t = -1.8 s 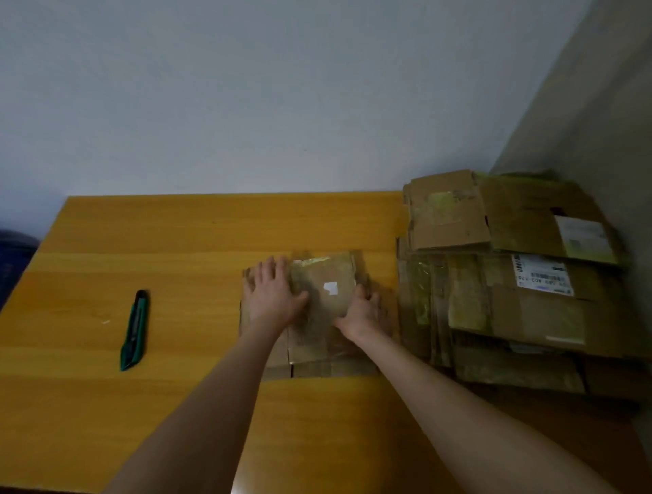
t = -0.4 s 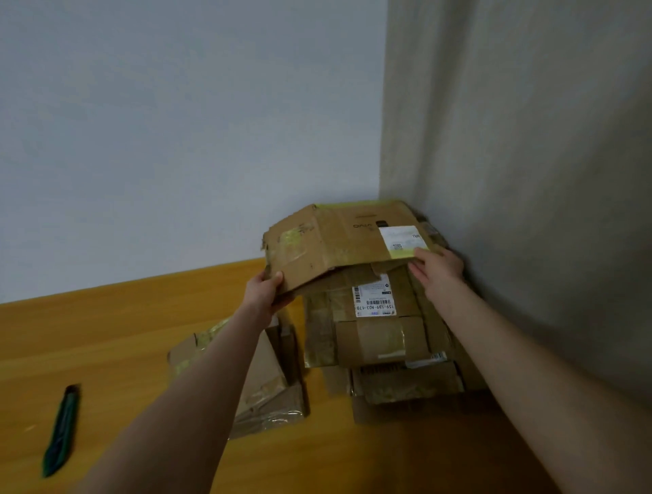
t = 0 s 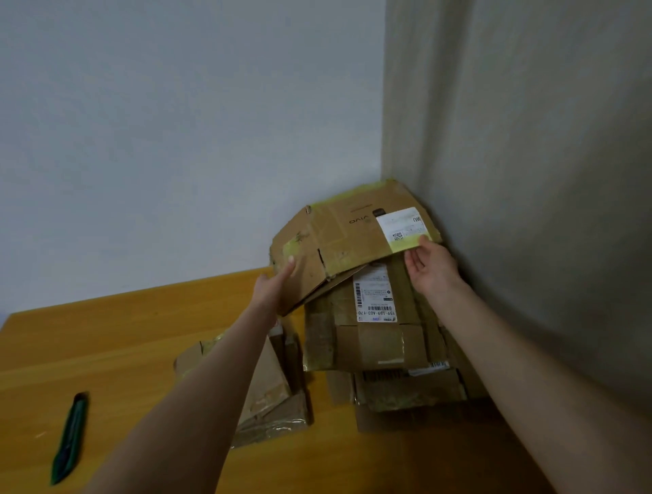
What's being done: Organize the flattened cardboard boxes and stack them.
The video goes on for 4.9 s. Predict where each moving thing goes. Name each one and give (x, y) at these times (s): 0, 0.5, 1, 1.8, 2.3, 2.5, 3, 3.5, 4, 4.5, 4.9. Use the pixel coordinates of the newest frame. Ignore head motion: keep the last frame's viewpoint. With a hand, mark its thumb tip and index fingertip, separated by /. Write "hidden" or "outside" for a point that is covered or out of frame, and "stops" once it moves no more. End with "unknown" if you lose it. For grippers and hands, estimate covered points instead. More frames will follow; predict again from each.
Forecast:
flattened vivo box with white and yellow label: (351, 236) (332, 247) (309, 226) (347, 303) (344, 313) (344, 314) (339, 315) (338, 314) (322, 249) (192, 312) (165, 356)
small flattened box with white shipping label: (377, 318) (376, 335) (362, 313) (354, 361) (354, 361) (354, 361) (350, 367) (350, 369) (332, 325) (200, 382) (202, 386)
left hand: (300, 261)/(275, 276) (287, 284)/(280, 287) (258, 278)/(259, 285) (295, 316)/(272, 299) (343, 378)/(331, 311) (345, 366)/(329, 318) (324, 330)/(317, 319) (320, 329)/(312, 319) (263, 266)/(225, 280) (131, 348)/(126, 360) (122, 394)/(118, 380)
right hand: (416, 237)/(414, 238) (374, 323)/(408, 298) (386, 303)/(392, 309) (412, 294)/(445, 300) (393, 300)/(412, 313) (388, 304)/(406, 314) (377, 317)/(394, 319) (370, 318)/(382, 314) (383, 264)/(386, 255) (265, 312)/(270, 300) (217, 352)/(266, 335)

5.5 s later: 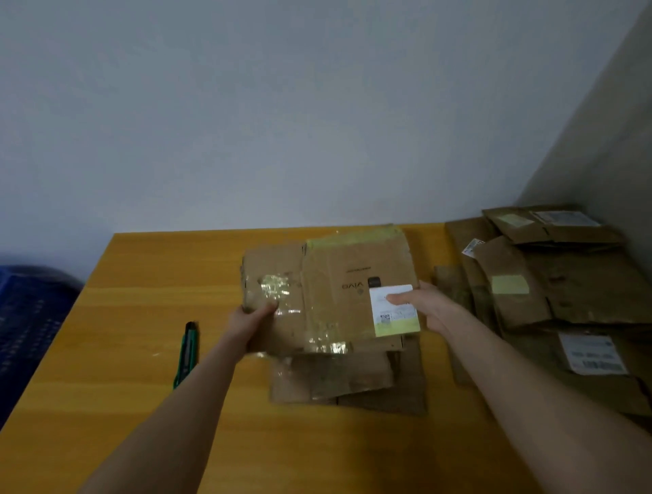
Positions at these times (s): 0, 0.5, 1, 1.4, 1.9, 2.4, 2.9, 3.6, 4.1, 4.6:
flattened vivo box with white and yellow label: (329, 292) (350, 243) (349, 242) (356, 255) (356, 255) (356, 255) (356, 255) hidden hidden hidden
small flattened box with white shipping label: (341, 347) (351, 289) (347, 284) (349, 291) hidden hidden hidden hidden hidden hidden
bundle of small taped flattened boxes with white sticker scraps: (341, 374) (341, 374) (341, 374) (344, 355) (337, 368) (348, 302) (341, 311) (349, 254) (346, 269) (349, 259)
left hand: (278, 304)/(263, 311) (305, 254)/(285, 250) (310, 279)/(267, 266) (323, 344)/(295, 333) (309, 388)/(295, 369) (322, 328)/(285, 285) (310, 331)/(278, 291) (326, 240)/(295, 211) (341, 311)/(341, 247) (333, 293)/(347, 249)
right hand: (384, 306)/(393, 291) (391, 256)/(408, 250) (392, 274)/(415, 263) (366, 334)/(400, 348) (386, 390)/(395, 362) (379, 336)/(422, 288) (374, 339)/(399, 299) (383, 237)/(415, 234) (345, 321)/(360, 258) (357, 302)/(353, 249)

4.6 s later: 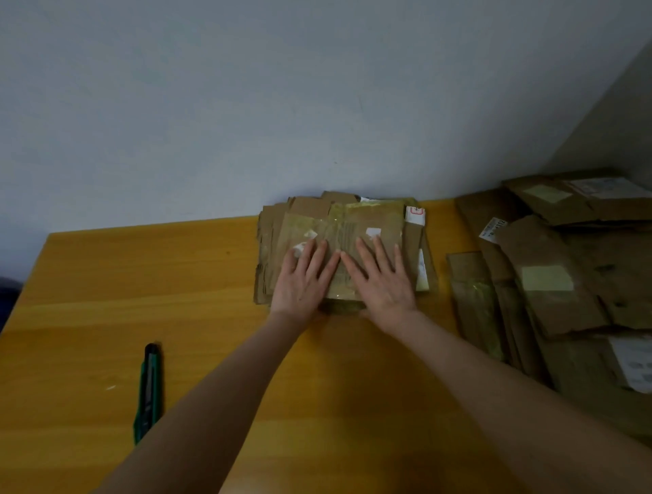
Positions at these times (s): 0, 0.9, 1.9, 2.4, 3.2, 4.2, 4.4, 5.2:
bundle of small taped flattened boxes with white sticker scraps: (341, 251) (332, 239) (337, 233) stops
small flattened box with red-marked label and yellow note: (583, 197) (583, 197) (583, 197) (583, 197) (622, 206) (623, 244) (600, 229) (605, 336)
flattened box with pale yellow patch: (586, 277) (586, 277) (586, 277) (598, 277) (586, 292) (574, 307) (559, 296) (576, 400)
left hand: (325, 297)/(338, 244) (333, 293)/(333, 226) (364, 300)/(358, 215) (551, 244)/(508, 222) (575, 217)/(578, 211) (599, 239)/(563, 229) (568, 223)/(546, 219) (590, 321)/(552, 329)
right hand: (354, 306)/(347, 244) (339, 294)/(353, 218) (395, 294)/(419, 218) (582, 257)/(632, 207) (601, 246)/(614, 183) outside outside (644, 361)/outside

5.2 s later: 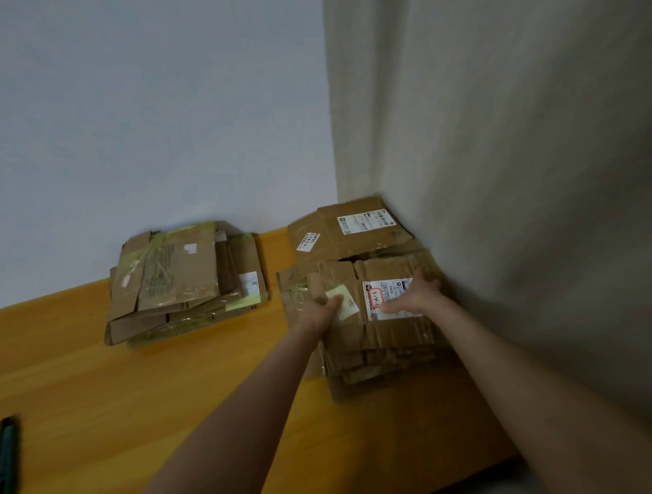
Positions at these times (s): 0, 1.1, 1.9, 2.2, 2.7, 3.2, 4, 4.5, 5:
small flattened box with red-marked label and yellow note: (372, 304) (333, 320) (334, 212) (333, 215) stops
flattened box with pale yellow patch: (372, 356) (323, 384) (333, 251) (335, 252) (343, 252) stops
flattened box with black and white barcode label: (385, 369) (344, 388) (337, 268) (338, 265) (349, 266) stops
large flattened box with shipping label and red sticker: hidden hidden (368, 318) (368, 318) (365, 316) (372, 334) (260, 376) (244, 383) (163, 364)
large flattened box with barcode strip and yellow patch: hidden hidden hidden hidden hidden hidden (406, 352) (400, 372) (283, 368)
left hand: (341, 295)/(334, 308) (299, 316)/(288, 322) (332, 229)/(293, 203) (330, 279)/(329, 218) (315, 276)/(281, 263) (326, 361)/(309, 344) (188, 408)/(175, 406) (300, 395)/(288, 344) (218, 351)/(211, 341)
right hand: (381, 313)/(419, 269) (359, 293)/(408, 272) (346, 274)/(345, 211) (351, 270)/(338, 213) (350, 276)/(376, 217) (355, 360)/(370, 305) (356, 346)/(375, 302) (360, 350)/(364, 325) (256, 305)/(252, 296)

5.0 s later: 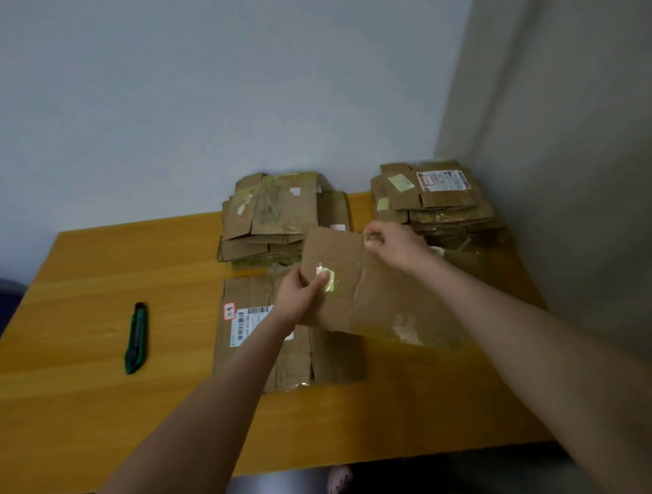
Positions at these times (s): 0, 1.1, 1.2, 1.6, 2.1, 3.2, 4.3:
bundle of small taped flattened boxes with white sticker scraps: (277, 212) (277, 212) (277, 212) (277, 212) (277, 212) (277, 212) (305, 212)
large flattened box with barcode strip and yellow patch: (392, 290) (300, 323) (300, 323) (300, 323) hidden hidden hidden
large flattened box with shiny yellow tape strip: hidden (430, 276) (436, 277) (452, 305) (323, 298) (306, 325) (310, 337)
left hand: (331, 270)/(316, 266) (395, 285)/(372, 285) (399, 275)/(384, 277) (396, 281)/(390, 283) (265, 310)/(252, 311) (250, 287)/(210, 270) (280, 204)/(256, 210)
right hand: (365, 239)/(360, 232) (441, 291)/(468, 275) (448, 281)/(468, 273) (469, 278)/(483, 267) (372, 289)/(385, 274) (321, 273)/(352, 247) (330, 213)/(350, 195)

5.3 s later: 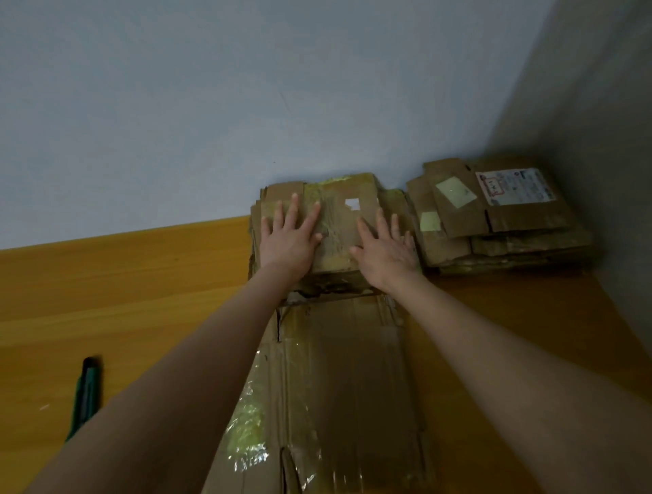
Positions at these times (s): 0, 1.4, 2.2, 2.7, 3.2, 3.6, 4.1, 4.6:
large flattened box with shiny yellow tape strip: (326, 402) (483, 380) (543, 350) (553, 348) (549, 353) stops
left hand: (320, 229)/(316, 198) (425, 373)/(388, 356) (499, 365)/(479, 308) (497, 355)/(481, 297) (486, 356)/(458, 301) (434, 308)/(410, 235) (356, 246)/(323, 217) (353, 230)/(326, 207)
right hand: (353, 245)/(361, 212) (530, 361)/(585, 322) (520, 380)/(529, 310) (520, 373)/(529, 303) (516, 367)/(532, 301) (472, 306)/(502, 236) (435, 248)/(459, 202) (443, 233)/(468, 189)

